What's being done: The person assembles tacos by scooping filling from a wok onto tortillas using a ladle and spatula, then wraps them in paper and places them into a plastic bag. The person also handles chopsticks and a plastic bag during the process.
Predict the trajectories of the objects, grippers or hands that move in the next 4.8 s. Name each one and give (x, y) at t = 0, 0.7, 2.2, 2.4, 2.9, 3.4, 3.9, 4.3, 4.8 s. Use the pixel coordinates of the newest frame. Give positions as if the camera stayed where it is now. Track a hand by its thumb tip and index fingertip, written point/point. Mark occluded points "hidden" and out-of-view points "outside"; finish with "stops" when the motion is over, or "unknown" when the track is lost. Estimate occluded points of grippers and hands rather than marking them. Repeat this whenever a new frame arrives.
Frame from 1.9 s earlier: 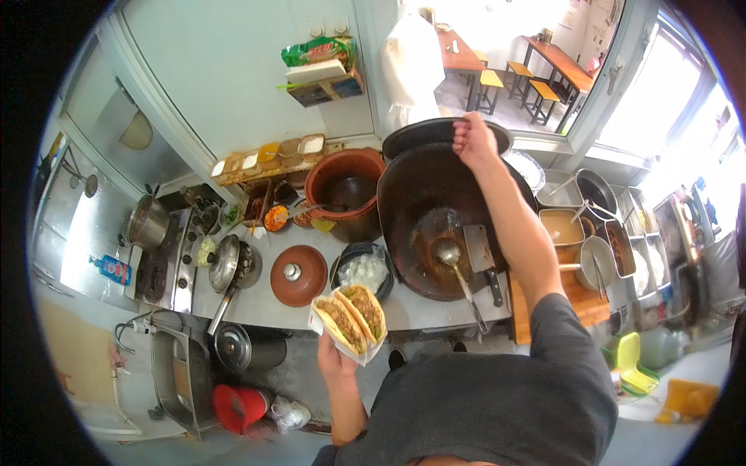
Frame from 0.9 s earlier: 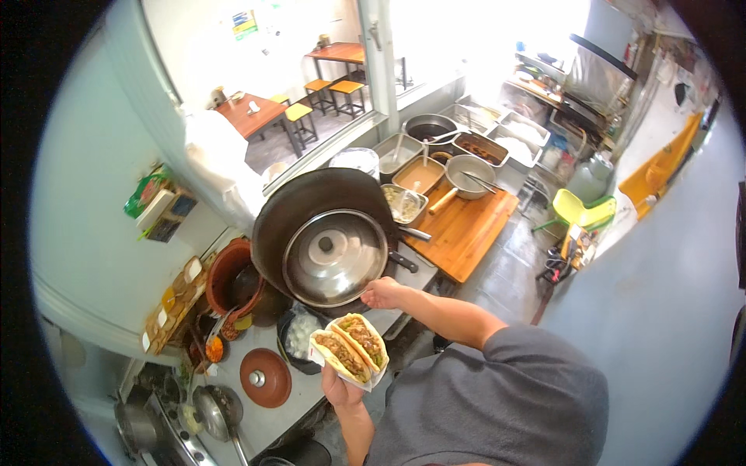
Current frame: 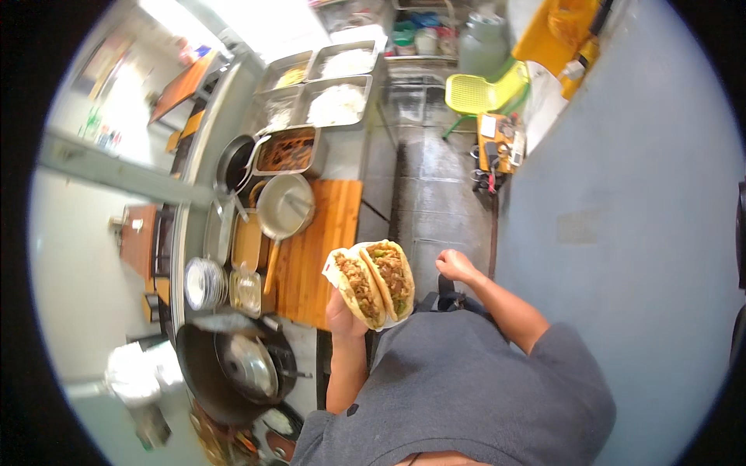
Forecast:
pair of meat-filled flatbreads in paper wrappers: (372, 283) (379, 105) (394, 57) (397, 56) (402, 55) (395, 55) (390, 37) (374, 1) outside
left hand: (334, 284)/(351, 262) (350, 101)/(366, 94) (382, 54)/(390, 56) (384, 53)/(391, 55) (386, 53)/(398, 53) (381, 51)/(390, 52) (370, 37)/(378, 35) (358, 6)/(364, 2) outside
right hand: (438, 263)/(439, 264) (476, 184)/(479, 188) (485, 143)/(495, 137) (484, 144)/(493, 137) (486, 142)/(494, 136) (484, 137)/(492, 134) (451, 124)/(457, 125) (408, 6)/(406, 10) outside

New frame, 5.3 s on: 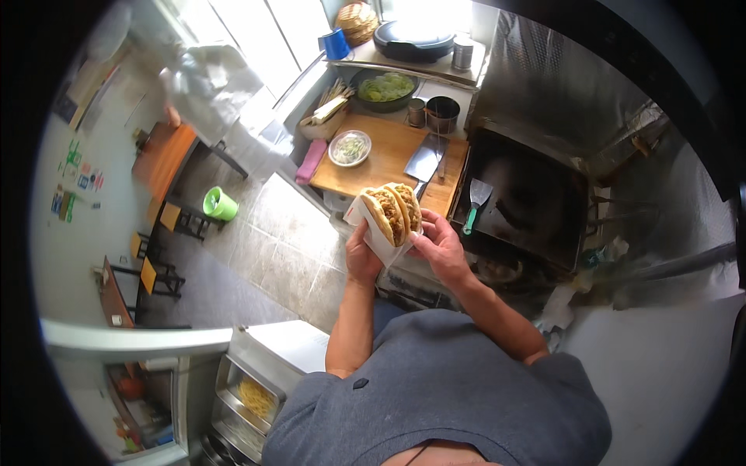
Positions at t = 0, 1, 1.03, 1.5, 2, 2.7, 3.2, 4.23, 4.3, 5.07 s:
pair of meat-filled flatbreads in paper wrappers: (388, 217) (404, 177) (405, 178) (404, 178) (398, 170) (358, 130) stops
clear plastic bag: hidden hidden hidden hidden hidden hidden (210, 76) (343, 136) (351, 134) (380, 144)
left hand: (362, 218)/(380, 203) (406, 176)/(400, 179) (407, 176)/(399, 178) (401, 169)/(393, 171) (394, 167)/(391, 165) (238, 107)/(231, 102) (220, 88)/(220, 91) (334, 143)/(350, 136) (350, 163)/(368, 156) (357, 138)/(367, 139)
right hand: (412, 235)/(415, 210) (408, 195)/(419, 186) (408, 196)/(420, 189) (413, 211)/(421, 210) (416, 213)/(415, 215) (392, 185)/(391, 198) (389, 195)/(389, 205) (375, 125)/(371, 134) (380, 120)/(376, 129) (414, 132)/(412, 139)

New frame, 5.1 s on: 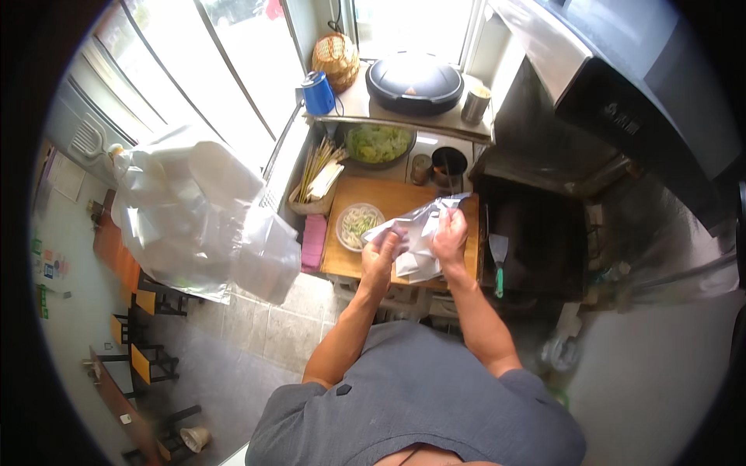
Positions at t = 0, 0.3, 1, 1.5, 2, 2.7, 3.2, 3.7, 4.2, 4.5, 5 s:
clear plastic bowl of noodles and cucumber: (359, 226) (359, 226) (359, 226) (359, 226) (360, 225) (362, 223) (359, 247) (355, 257) (347, 236) (354, 232) (356, 227)
clear plastic bag: (411, 232) (405, 228) (376, 246) (380, 257) (347, 234) (314, 298) (361, 241) (366, 258) (356, 240) (358, 235) (361, 228)
left hand: (390, 233)/(397, 230) (394, 232)/(398, 234) (377, 240)/(375, 250) (315, 244)/(309, 258) (280, 255)/(274, 253) (291, 299)/(291, 313) (394, 266)/(389, 264) (315, 237)/(356, 235) (316, 249)/(329, 251) (352, 244)/(342, 234) (328, 218)/(330, 218)
right hand: (444, 210)/(440, 217) (440, 217)/(440, 218) (399, 249)/(398, 244) (452, 257)/(451, 259) (423, 223)/(425, 227) (376, 234)/(378, 235) (403, 270)/(410, 274) (389, 264)/(391, 265) (366, 248)/(367, 249) (372, 243)/(372, 247) (395, 222)/(411, 205)

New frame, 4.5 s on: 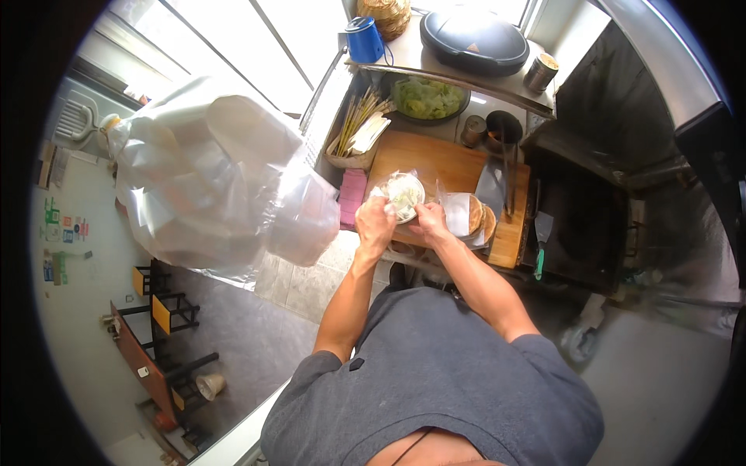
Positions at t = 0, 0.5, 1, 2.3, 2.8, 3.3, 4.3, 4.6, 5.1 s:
thin translucent plastic bag with handles: hidden hidden hidden hidden hidden (328, 200) (340, 203) (339, 203) (436, 232)
left hand: (393, 206)/(383, 195) (370, 178)/(372, 177) (388, 172)/(374, 149) (429, 167)/(430, 167) (406, 232)/(397, 228) (315, 230)/(324, 213) (335, 225)/(324, 211) (319, 211)/(324, 207) (402, 197)/(419, 198)
right hand: (413, 205)/(412, 209) (443, 188)/(461, 170) (411, 172)/(408, 175) (449, 167)/(443, 173) (452, 167)/(454, 159) (399, 226)/(391, 218) (378, 200)/(375, 203) (380, 196)/(374, 191) (468, 227)/(447, 218)

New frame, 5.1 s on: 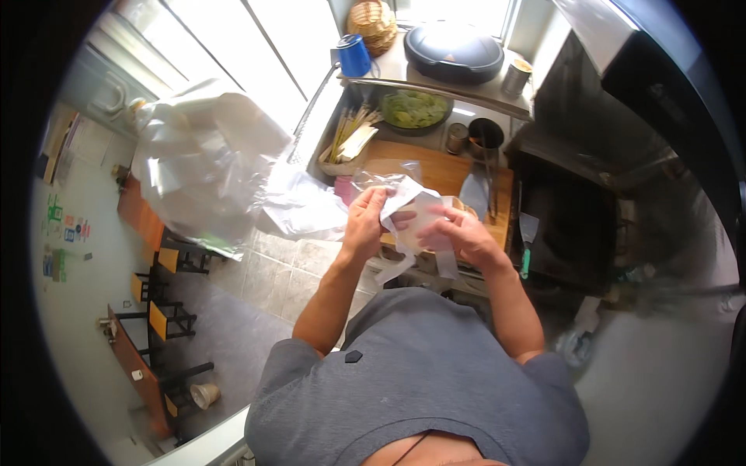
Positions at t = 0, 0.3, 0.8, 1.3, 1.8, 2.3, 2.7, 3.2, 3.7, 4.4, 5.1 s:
thin translucent plastic bag with handles: (414, 224) (450, 197) (484, 205) (471, 207) (459, 221) (435, 216) (432, 215) (429, 266) (421, 258) (409, 266) (396, 266)
left hand: (382, 191)/(398, 193) (414, 195)/(426, 189) (472, 209)/(476, 218) (480, 220)/(469, 230) (429, 205)/(417, 212) (396, 224)/(397, 214) (380, 226)/(373, 219) (415, 263)/(414, 260) (426, 242)/(426, 237) (433, 250)/(432, 246) (428, 251)/(433, 246)
right hand: (443, 217)/(426, 212) (478, 197)/(471, 202) (505, 220)/(502, 223) (492, 223)/(489, 215) (487, 252)/(493, 245) (438, 238)/(447, 233) (482, 227)/(487, 229) (453, 244)/(448, 248) (450, 244)/(452, 243) (451, 251)/(463, 251) (444, 229)/(465, 234)

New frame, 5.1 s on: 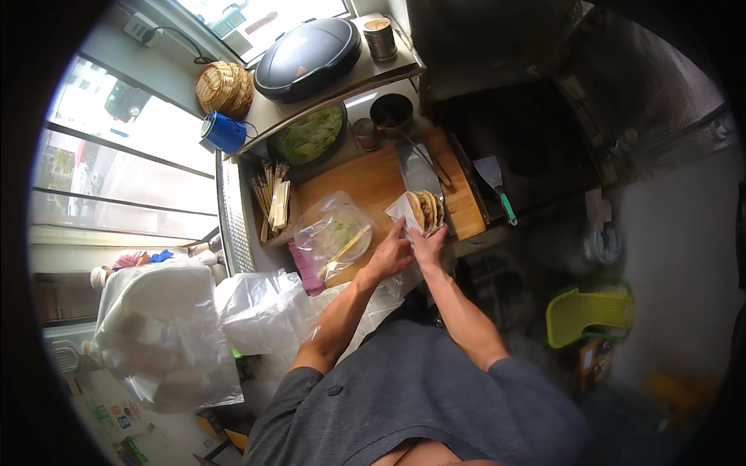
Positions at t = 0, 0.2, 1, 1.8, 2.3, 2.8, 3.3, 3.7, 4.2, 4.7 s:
pair of meat-filled flatbreads in paper wrappers: (417, 212) (419, 212) (513, 220) (485, 200) (461, 200) (377, 210) (397, 240) (403, 246) (398, 246) (396, 247)
thin translucent plastic bag with handles: (389, 289) (384, 294) (430, 194) (427, 206) (426, 208) (394, 226) (412, 235) (418, 239) (417, 233) (418, 232)
left hand: (409, 257)/(411, 248) (403, 262)/(401, 257) (426, 190)/(423, 196) (465, 300)/(464, 280) (369, 216)/(369, 189) (344, 209)/(370, 181) (375, 232)/(400, 210) (391, 236)/(412, 217) stops
right hand: (412, 226)/(434, 216) (418, 227)/(437, 214) (490, 245)/(516, 213) (477, 220)/(487, 176) (463, 223)/(473, 168) (436, 276)/(439, 243) (445, 198)/(440, 187) (428, 180)/(425, 173) (423, 182)/(423, 172) (420, 183)/(422, 181)

